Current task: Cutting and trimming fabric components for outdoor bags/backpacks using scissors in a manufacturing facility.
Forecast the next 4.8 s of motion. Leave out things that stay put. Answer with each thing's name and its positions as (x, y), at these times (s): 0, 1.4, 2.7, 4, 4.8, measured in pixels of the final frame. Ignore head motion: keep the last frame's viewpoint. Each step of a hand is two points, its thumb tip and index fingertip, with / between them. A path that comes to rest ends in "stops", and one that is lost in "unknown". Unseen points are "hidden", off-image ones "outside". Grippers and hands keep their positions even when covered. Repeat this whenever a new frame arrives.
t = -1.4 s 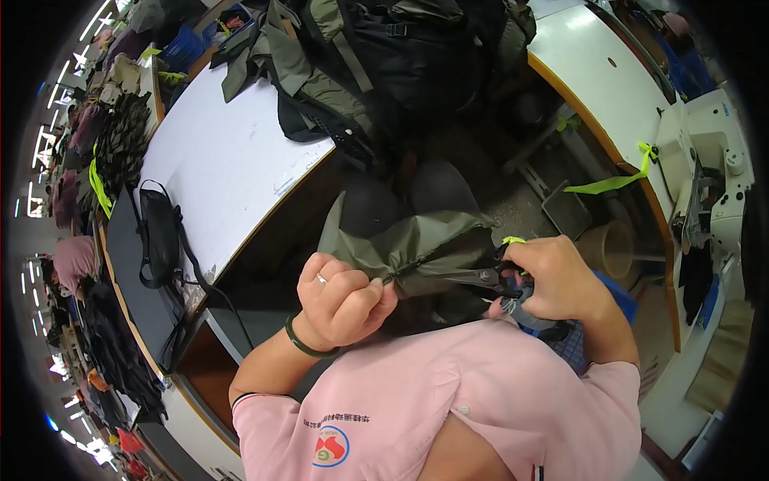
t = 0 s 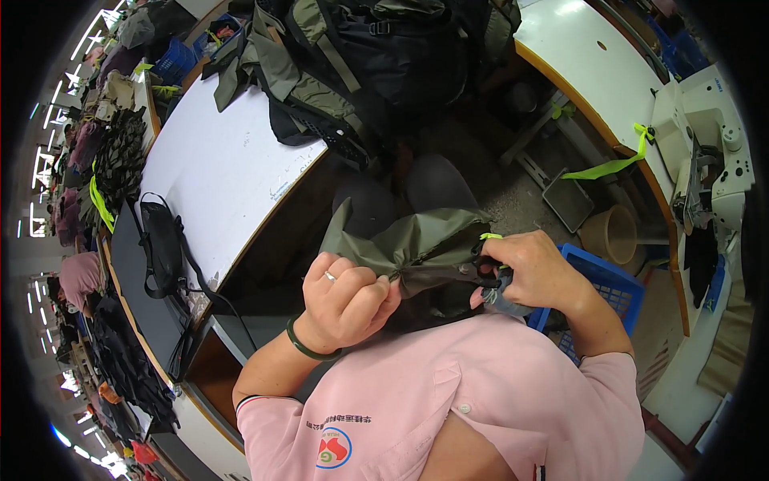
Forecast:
large scissors with wrapped handles: (471, 271) (459, 183) (479, 237) (476, 240) (473, 244)
olive and black backpack piece: hidden (416, 277) (419, 259) hidden (420, 260)
right hand: (474, 304)/(496, 268) (448, 244)/(453, 229) (504, 211)/(509, 206) (499, 216)/(507, 212) (495, 229)/(501, 221)

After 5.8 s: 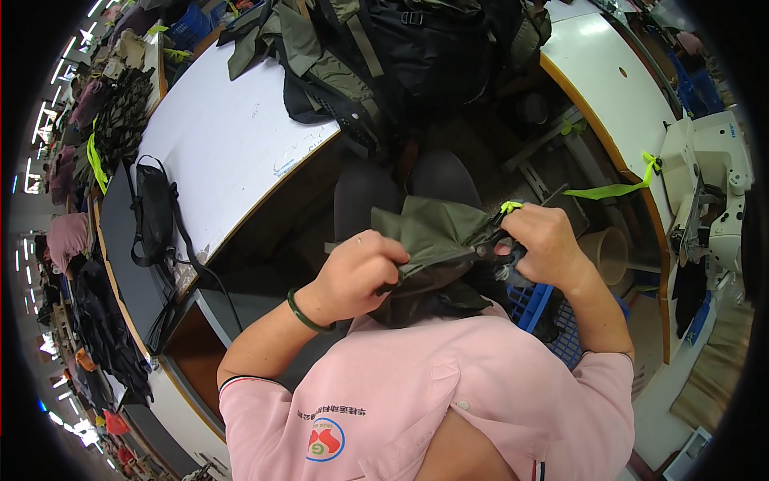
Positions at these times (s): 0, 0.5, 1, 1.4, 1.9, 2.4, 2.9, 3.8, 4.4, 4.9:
large scissors with wrapped handles: (483, 248) (485, 229) (480, 224) (487, 216) (539, 217) (689, 415) (635, 164) (670, 31) (559, 116) (547, 15)
olive and black backpack piece: (430, 257) (425, 266) (426, 265) (428, 267) (440, 252) (623, 335) hidden hidden hidden hidden
olive and black backpack piece: (408, 48) (408, 48) (408, 48) (408, 48) (408, 48) (408, 31) (379, 32) (438, 168) (335, 152) (375, 191)
left hand: (399, 269)/(392, 274) (407, 264)/(410, 241) (414, 265)/(415, 239) (416, 268)/(416, 242) (384, 193)/(388, 198) (369, 36)/(336, 34) (379, 101)/(363, 97) (361, 124)/(343, 86) (287, 61)/(304, 42) (281, 91)/(300, 85)
right hand: (502, 243)/(512, 235) (511, 221)/(523, 211) (510, 209)/(519, 204) (514, 209)/(525, 203) (513, 258)/(524, 226) (685, 413)/(695, 393) (638, 163)/(606, 164) (599, 110)/(610, 57) (492, 176)/(523, 141) (476, 75)/(505, 46)

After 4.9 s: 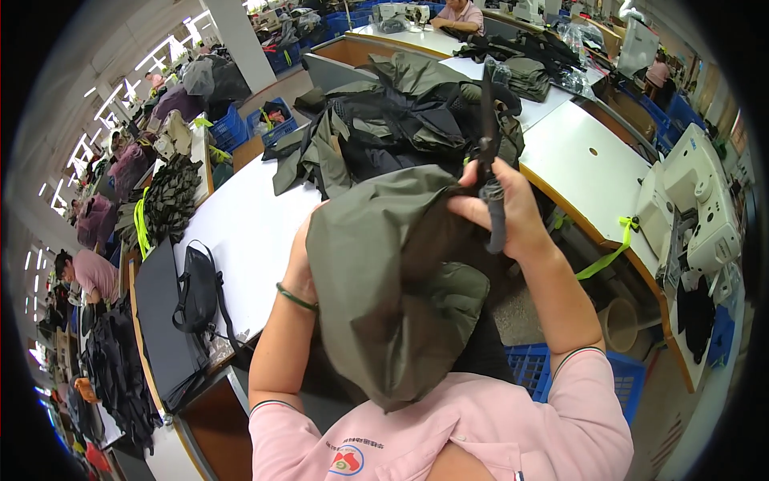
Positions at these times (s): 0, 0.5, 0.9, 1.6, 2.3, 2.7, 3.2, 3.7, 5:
large scissors with wrapped handles: (488, 156) (469, 59) (499, 152) (501, 275) (486, 284) (508, 289) (499, 296) (503, 278) (504, 294)
olive and black backpack piece: (394, 283) (402, 187) (365, 211) (426, 300) (433, 309) stops
left hand: (327, 215)/(339, 212) (369, 286)/(343, 233) (225, 196)/(216, 178) (410, 304)/(412, 307) (435, 340)/(441, 323) (427, 339)/(447, 317) (428, 341)/(450, 319) (426, 340)/(448, 316) (446, 338)/(437, 325)
right hand: (449, 208)/(465, 185) (428, 74)/(455, 59) (442, 203)/(463, 180) (471, 307)/(482, 294) (485, 307)/(488, 291) (526, 297)/(524, 265) (519, 289)/(514, 271) (509, 299)/(517, 266) (521, 317)/(523, 275)

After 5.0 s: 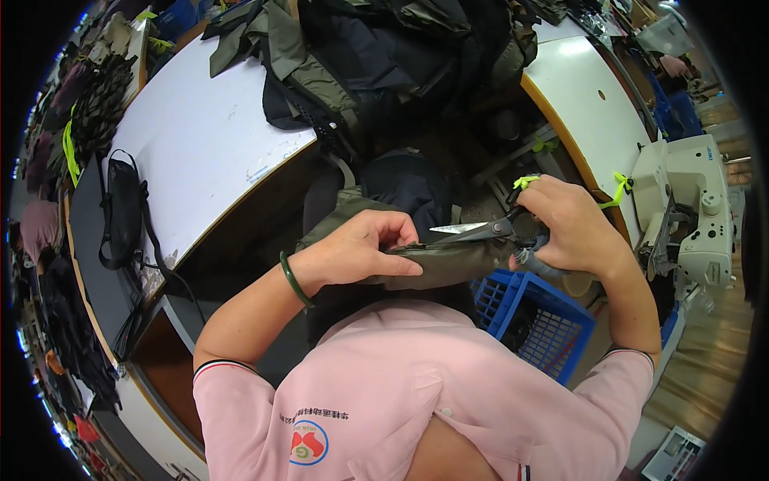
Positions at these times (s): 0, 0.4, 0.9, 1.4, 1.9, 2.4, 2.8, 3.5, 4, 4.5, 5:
large scissors with wrapped handles: (500, 228) (479, 243) (480, 246) (480, 249) (474, 270) (479, 284) (507, 282) (481, 279) (523, 253) (522, 262) (411, 266)
olive and black backpack piece: (402, 240) (401, 242) (401, 244) (400, 245) (384, 220) (384, 227) (409, 227) (403, 227) (414, 228) (402, 243) (402, 219)
left hand: (418, 275)/(407, 256) (423, 279)/(415, 262) (422, 284)/(414, 267) (421, 283)/(412, 265) (399, 260)/(387, 258) (412, 276)/(394, 268) (418, 279)/(431, 280) (426, 280)/(428, 270) (361, 244)/(366, 234) (355, 268)/(354, 278) (375, 276)/(382, 273)
right hand: (516, 263)/(529, 211) (502, 274)/(518, 230) (503, 277)/(520, 237) (502, 276)/(519, 241) (461, 294)/(463, 271) (465, 300)/(468, 278) (476, 301)/(493, 279) (472, 300)/(481, 271) (495, 281)/(509, 254) (502, 281)/(515, 259) (420, 305)/(429, 262)

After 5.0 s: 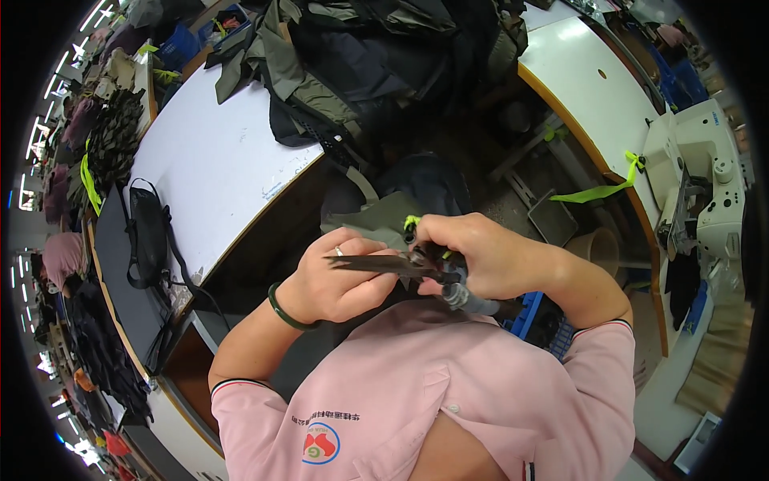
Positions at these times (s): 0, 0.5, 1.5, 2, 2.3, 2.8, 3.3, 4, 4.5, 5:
large scissors with wrapped handles: (415, 263) (455, 247) (511, 208) (504, 237) (499, 238) (516, 211) (495, 178) (491, 227) (488, 235) (497, 253)
olive and black backpack piece: (402, 219) (407, 226) (429, 247) (431, 253) (430, 251) (432, 251) (433, 243) (444, 252) (443, 256) (432, 238)
left hand: (383, 276)/(387, 272) (397, 275)/(402, 256) (406, 272)/(436, 242) (406, 275)/(437, 245) (404, 276)/(435, 243) (413, 276)/(441, 244) (412, 261)/(409, 238) (425, 265)/(431, 240) (428, 272)/(432, 246) (393, 267)/(385, 277)
right hand: (426, 300)/(431, 258) (436, 277)/(438, 248) (509, 233)/(524, 196) (527, 253)/(531, 225) (526, 241)/(530, 221) (507, 253)/(521, 216) (471, 235)/(480, 216) (517, 225)/(520, 204) (516, 235)/(521, 224) (478, 280)/(482, 247)

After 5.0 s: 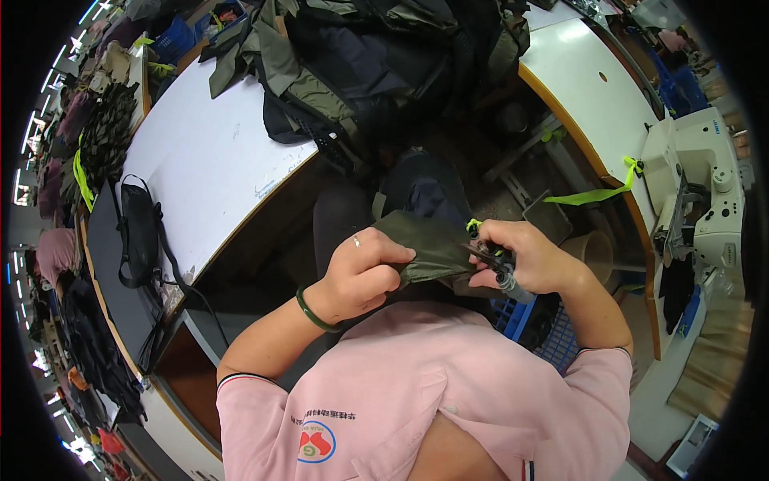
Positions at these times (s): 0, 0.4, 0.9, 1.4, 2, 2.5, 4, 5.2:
large scissors with wrapped handles: (495, 261) (502, 259) (674, 303) (669, 375) (425, 75) hidden (473, 156) (538, 237)
olive and black backpack piece: (428, 240) (430, 247) (565, 238) (582, 365) hidden hidden hidden hidden
olive and black backpack piece: (341, 70) (341, 70) (341, 70) (342, 54) (143, 53) hidden (373, 213) (401, 230)
left hand: (390, 274)/(381, 284) (391, 281)/(376, 291) (318, 106)/(301, 99) (285, 55)/(275, 50) (176, 101)/(146, 87) (259, 212)/(101, 92) (349, 245)/(356, 221) (387, 278)/(419, 271)
right hand: (476, 288)/(481, 255) (492, 284)/(501, 249) (651, 304)/(669, 272) (666, 388)/(669, 371) (359, 155)/(387, 86) (400, 342)/(508, 103) (438, 213)/(457, 192) (535, 264)/(565, 224)

